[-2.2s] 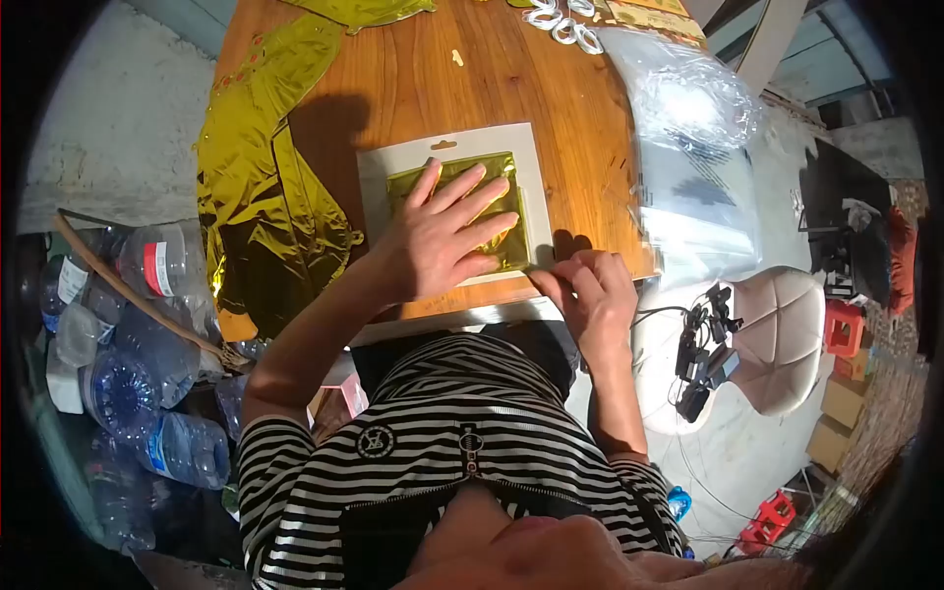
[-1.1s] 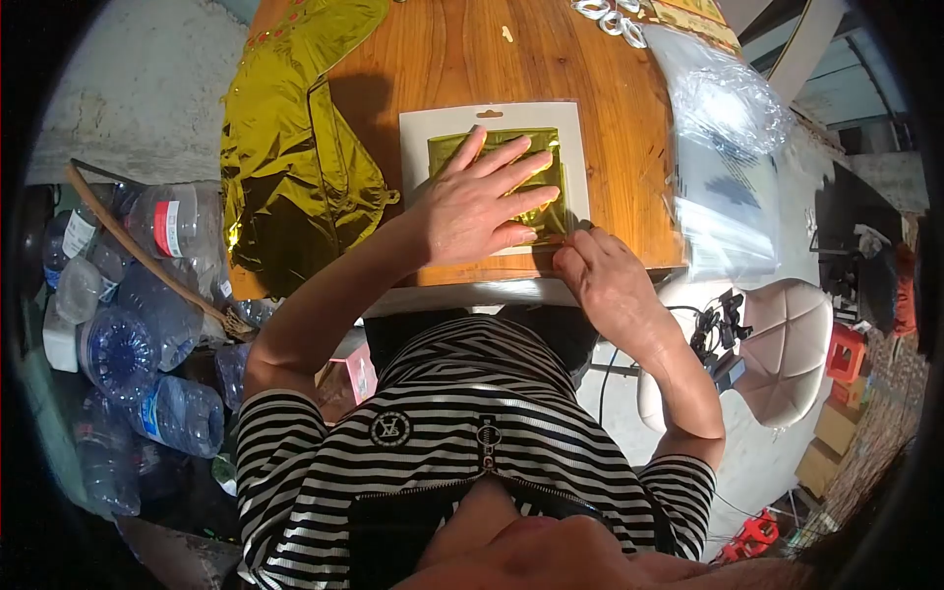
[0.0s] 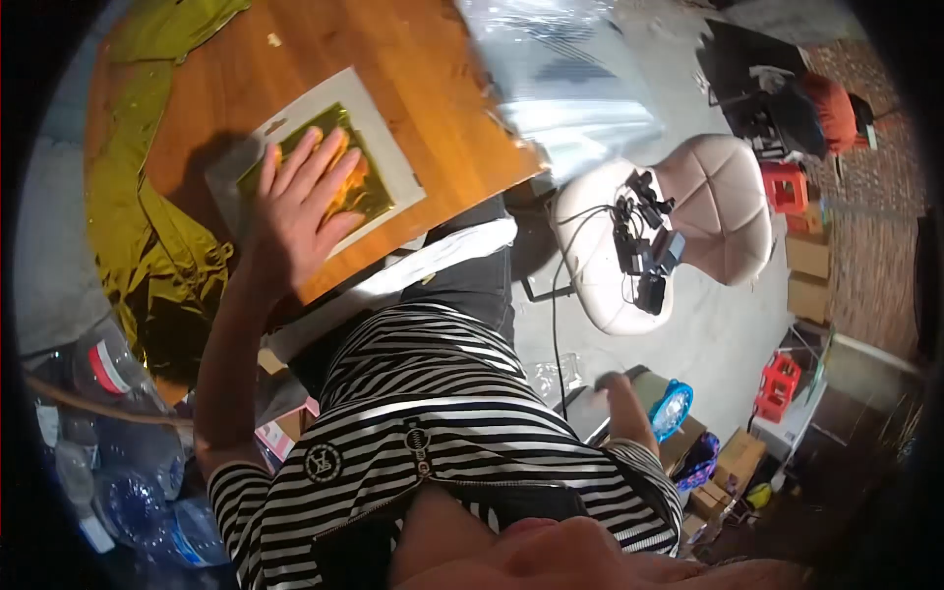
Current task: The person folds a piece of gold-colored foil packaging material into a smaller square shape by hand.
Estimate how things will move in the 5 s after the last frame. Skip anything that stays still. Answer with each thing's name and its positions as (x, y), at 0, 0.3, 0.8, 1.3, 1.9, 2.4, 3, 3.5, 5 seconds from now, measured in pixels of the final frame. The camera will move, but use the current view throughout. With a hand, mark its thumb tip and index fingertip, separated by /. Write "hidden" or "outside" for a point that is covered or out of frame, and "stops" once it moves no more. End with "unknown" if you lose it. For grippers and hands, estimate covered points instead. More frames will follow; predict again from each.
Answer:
packaged gold foil balloon set with card backing: (317, 174) (317, 178) (317, 179) (317, 179) (325, 200) (346, 199) (327, 218) (745, 54) hidden
gold foil letter A balloon: hidden hidden hidden hidden hidden hidden hidden outside (135, 9)
left hand: (347, 215)/(351, 154) (327, 209)/(339, 157) (312, 223)/(320, 179) (305, 326)/(281, 305) (276, 313)/(264, 308) (323, 306)/(323, 272) (331, 316)/(330, 284) (178, 315)/(161, 284) (163, 54)/(166, 46)
right hand: (591, 378)/(592, 381) (629, 335)/(636, 342) (685, 282)/(683, 286) (451, 247)/(424, 223) (417, 212)/(420, 205) (419, 198)/(423, 186) (391, 271)/(344, 258) (750, 127)/(766, 95) (202, 10)/(211, 7)

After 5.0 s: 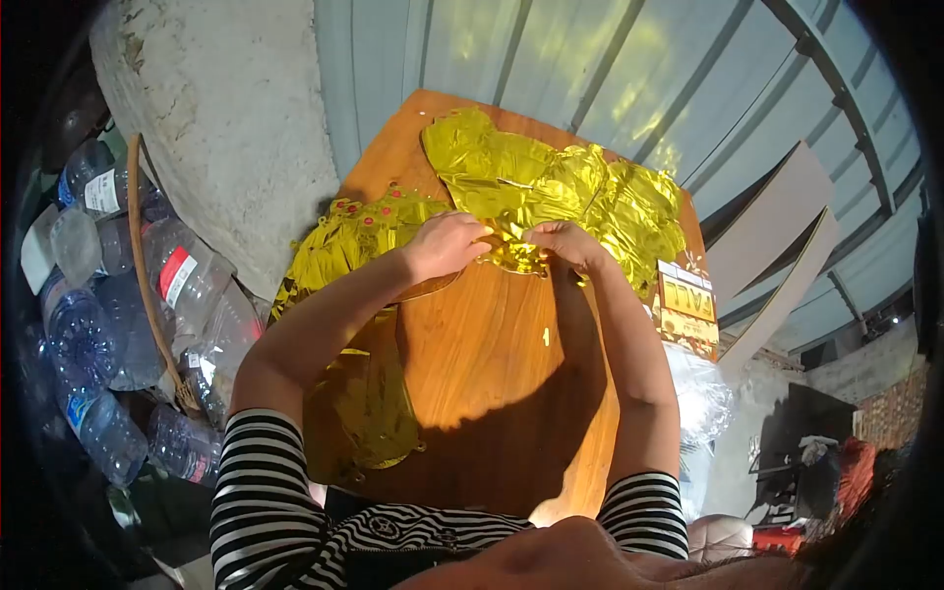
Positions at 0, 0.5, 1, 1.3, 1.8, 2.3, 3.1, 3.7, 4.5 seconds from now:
gold foil letter A balloon: (501, 180) (599, 93) (575, 132) (600, 303) (535, 401) (456, 434) stops
gold foil letter balloon: (354, 361) (354, 361) (354, 361) (354, 361) (354, 361) (354, 361) (323, 387) (326, 395) (335, 393)
left hand: (482, 247)/(484, 236) (491, 258)/(492, 246) (537, 233)/(535, 243) (505, 186)/(549, 206) (479, 293)/(460, 280) (310, 486)/(308, 465) (304, 454)/(295, 444) (300, 449)/(290, 440) (326, 486)/(318, 482)
right hand: (521, 238)/(525, 241) (670, 38)/(680, 39) (699, 145)/(699, 132) (603, 419)/(597, 410) (529, 484)/(538, 449) (419, 503)/(410, 485) (347, 446)/(351, 446) (342, 419)/(343, 414) (357, 410)/(337, 411)

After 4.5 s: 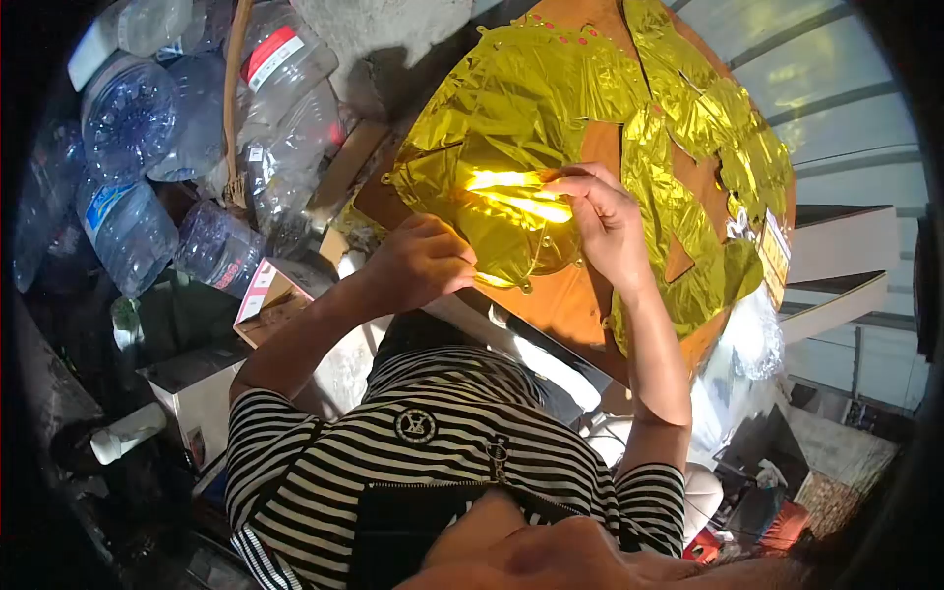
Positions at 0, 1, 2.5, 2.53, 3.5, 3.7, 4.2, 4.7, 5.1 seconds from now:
gold foil letter A balloon: (679, 236) (679, 236) (679, 236) (679, 236) (679, 236) (679, 236) (679, 236) (679, 236) (665, 222)
gold foil letter balloon: (516, 177) (505, 170) (519, 157) (541, 131) outside outside (713, 237) (678, 263) (696, 266)
left hand: (466, 283)/(464, 274) (482, 246)/(471, 245) (475, 283)/(487, 260) (476, 280)/(489, 257) unknown
right hand: (569, 194)/(551, 187) (515, 246)/(519, 233) (585, 123)/(586, 120) (600, 91)/(601, 92) unknown

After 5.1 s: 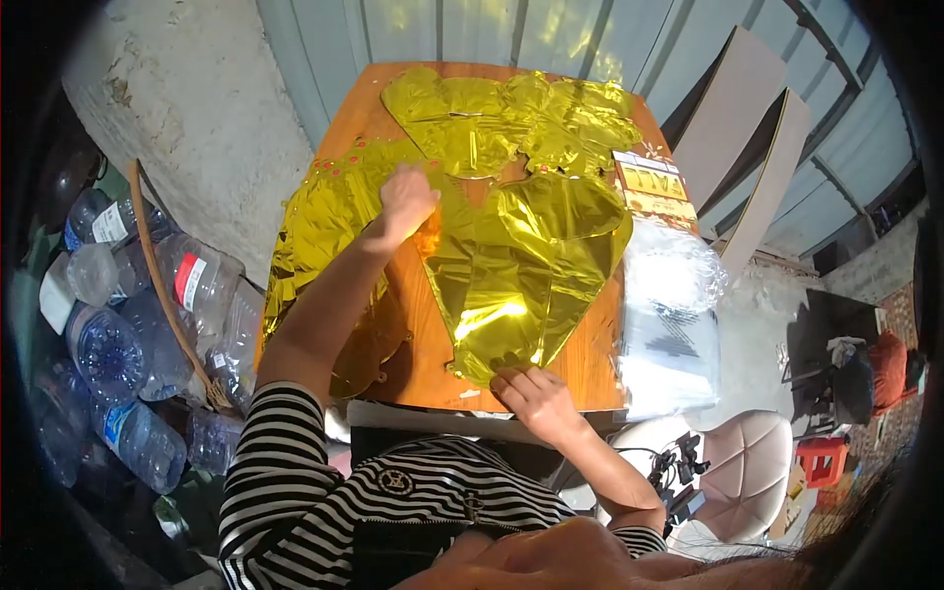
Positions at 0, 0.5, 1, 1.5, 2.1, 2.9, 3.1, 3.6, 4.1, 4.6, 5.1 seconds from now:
gold foil letter A balloon: (451, 258) (444, 245) (416, 259) (412, 236) stops
gold foil letter balloon: (534, 265) (527, 262) (504, 262) (509, 266) (506, 289) stops
left hand: (439, 191)/(422, 171) (420, 193)/(404, 193) (389, 194)/(374, 188) (448, 413)/(447, 375) (416, 368)/(411, 349) (444, 286)/(450, 248) (449, 293)/(456, 257) (452, 294)/(457, 260) (453, 290)/(458, 256) (512, 191)/(517, 168) (541, 156)/(542, 142)
right hand: (509, 397)/(500, 381) (508, 397)/(499, 383) (493, 393)/(479, 378) (519, 311)/(515, 302) (477, 413)/(465, 398) (476, 417)/(467, 403) (476, 418)/(466, 402) (474, 418)/(467, 404) (529, 228)/(535, 221) (547, 153)/(562, 152) (555, 142)/(563, 145)

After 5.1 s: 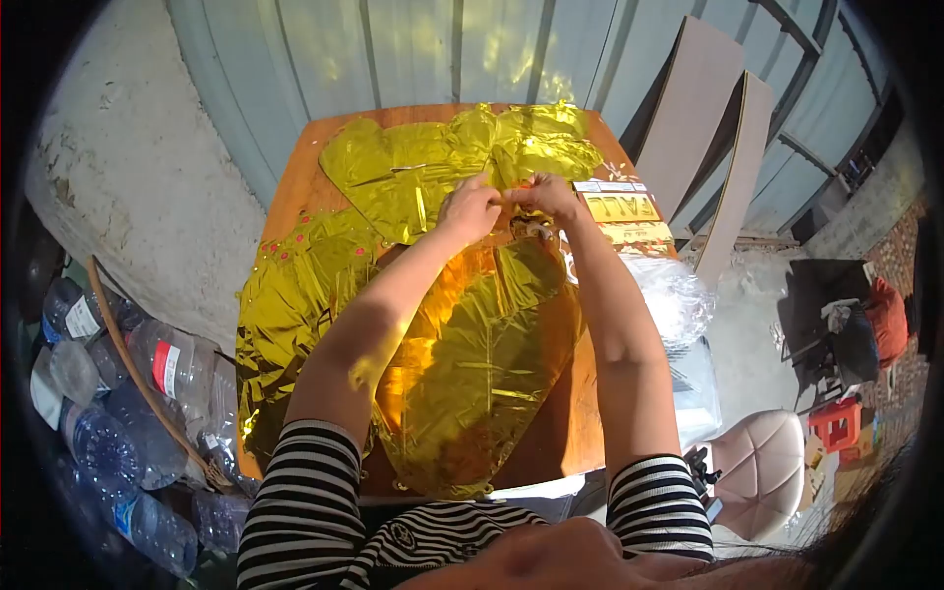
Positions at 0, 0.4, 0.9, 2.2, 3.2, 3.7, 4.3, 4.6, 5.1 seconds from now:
gold foil letter balloon: (543, 150) (536, 148) (685, 48) (662, 380) (516, 359) (464, 366) (450, 374) (434, 376) (445, 385)
left hand: (494, 207)/(494, 191) (515, 204)/(512, 192) (524, 210)/(515, 195) (676, 348)/(691, 343) (450, 511)/(434, 504) (419, 490)/(414, 473) (387, 503)/(387, 494) (396, 496)/(390, 487) (402, 496)/(394, 489)
right hand: (508, 189)/(517, 189) (560, 120)/(566, 121) (742, 36)/(749, 38) (721, 272)/(700, 261) (527, 200)/(524, 190) (433, 249)/(438, 242) (430, 255)/(428, 239) (456, 476)/(440, 440) (455, 515)/(439, 496)

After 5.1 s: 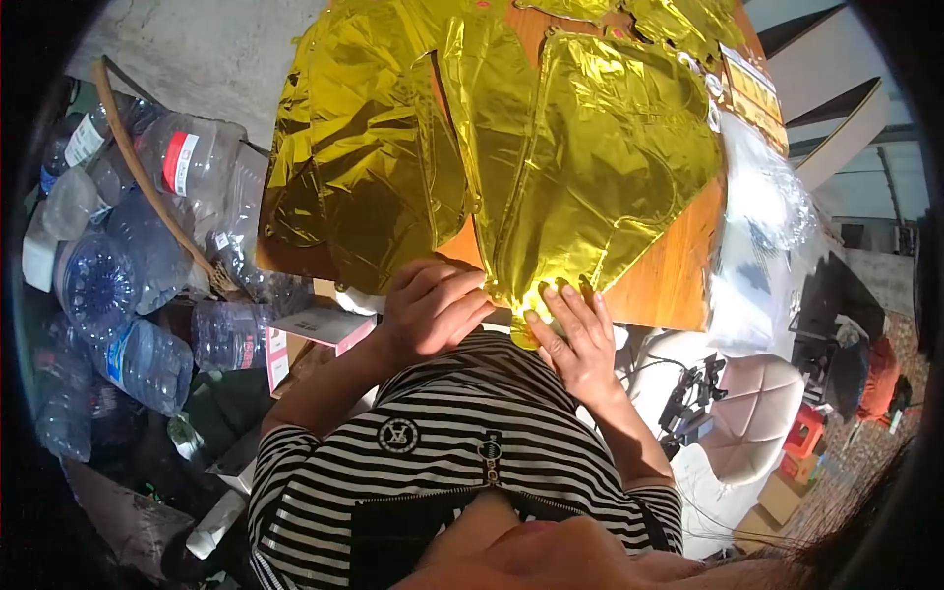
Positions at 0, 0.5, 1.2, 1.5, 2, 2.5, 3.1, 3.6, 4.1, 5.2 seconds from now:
gold foil letter A balloon: (494, 133) (494, 133) (494, 133) (494, 133) (495, 111) (500, 98) (499, 94) (499, 94) (498, 101) (503, 124)
gold foil letter balloon: (597, 165) (613, 178) (616, 171) (622, 143) stops
left hand: (482, 305)/(482, 294) (495, 283)/(504, 256) (498, 259)/(507, 229) (455, 125)/(431, 100) (462, 90)/(439, 76) (467, 89)/(447, 72) (504, 199)/(508, 185) (451, 97)/(429, 75) (458, 80)/(432, 54) (484, 197)/(477, 173)
right hand: (537, 341)/(529, 313) (597, 333)/(607, 315) (583, 334)/(593, 317) (573, 286)/(579, 251) (528, 236)/(510, 198) (514, 226)/(513, 188) (559, 224)/(572, 174) (538, 229)/(540, 180) (523, 231)/(517, 194) (636, 283)/(639, 253)

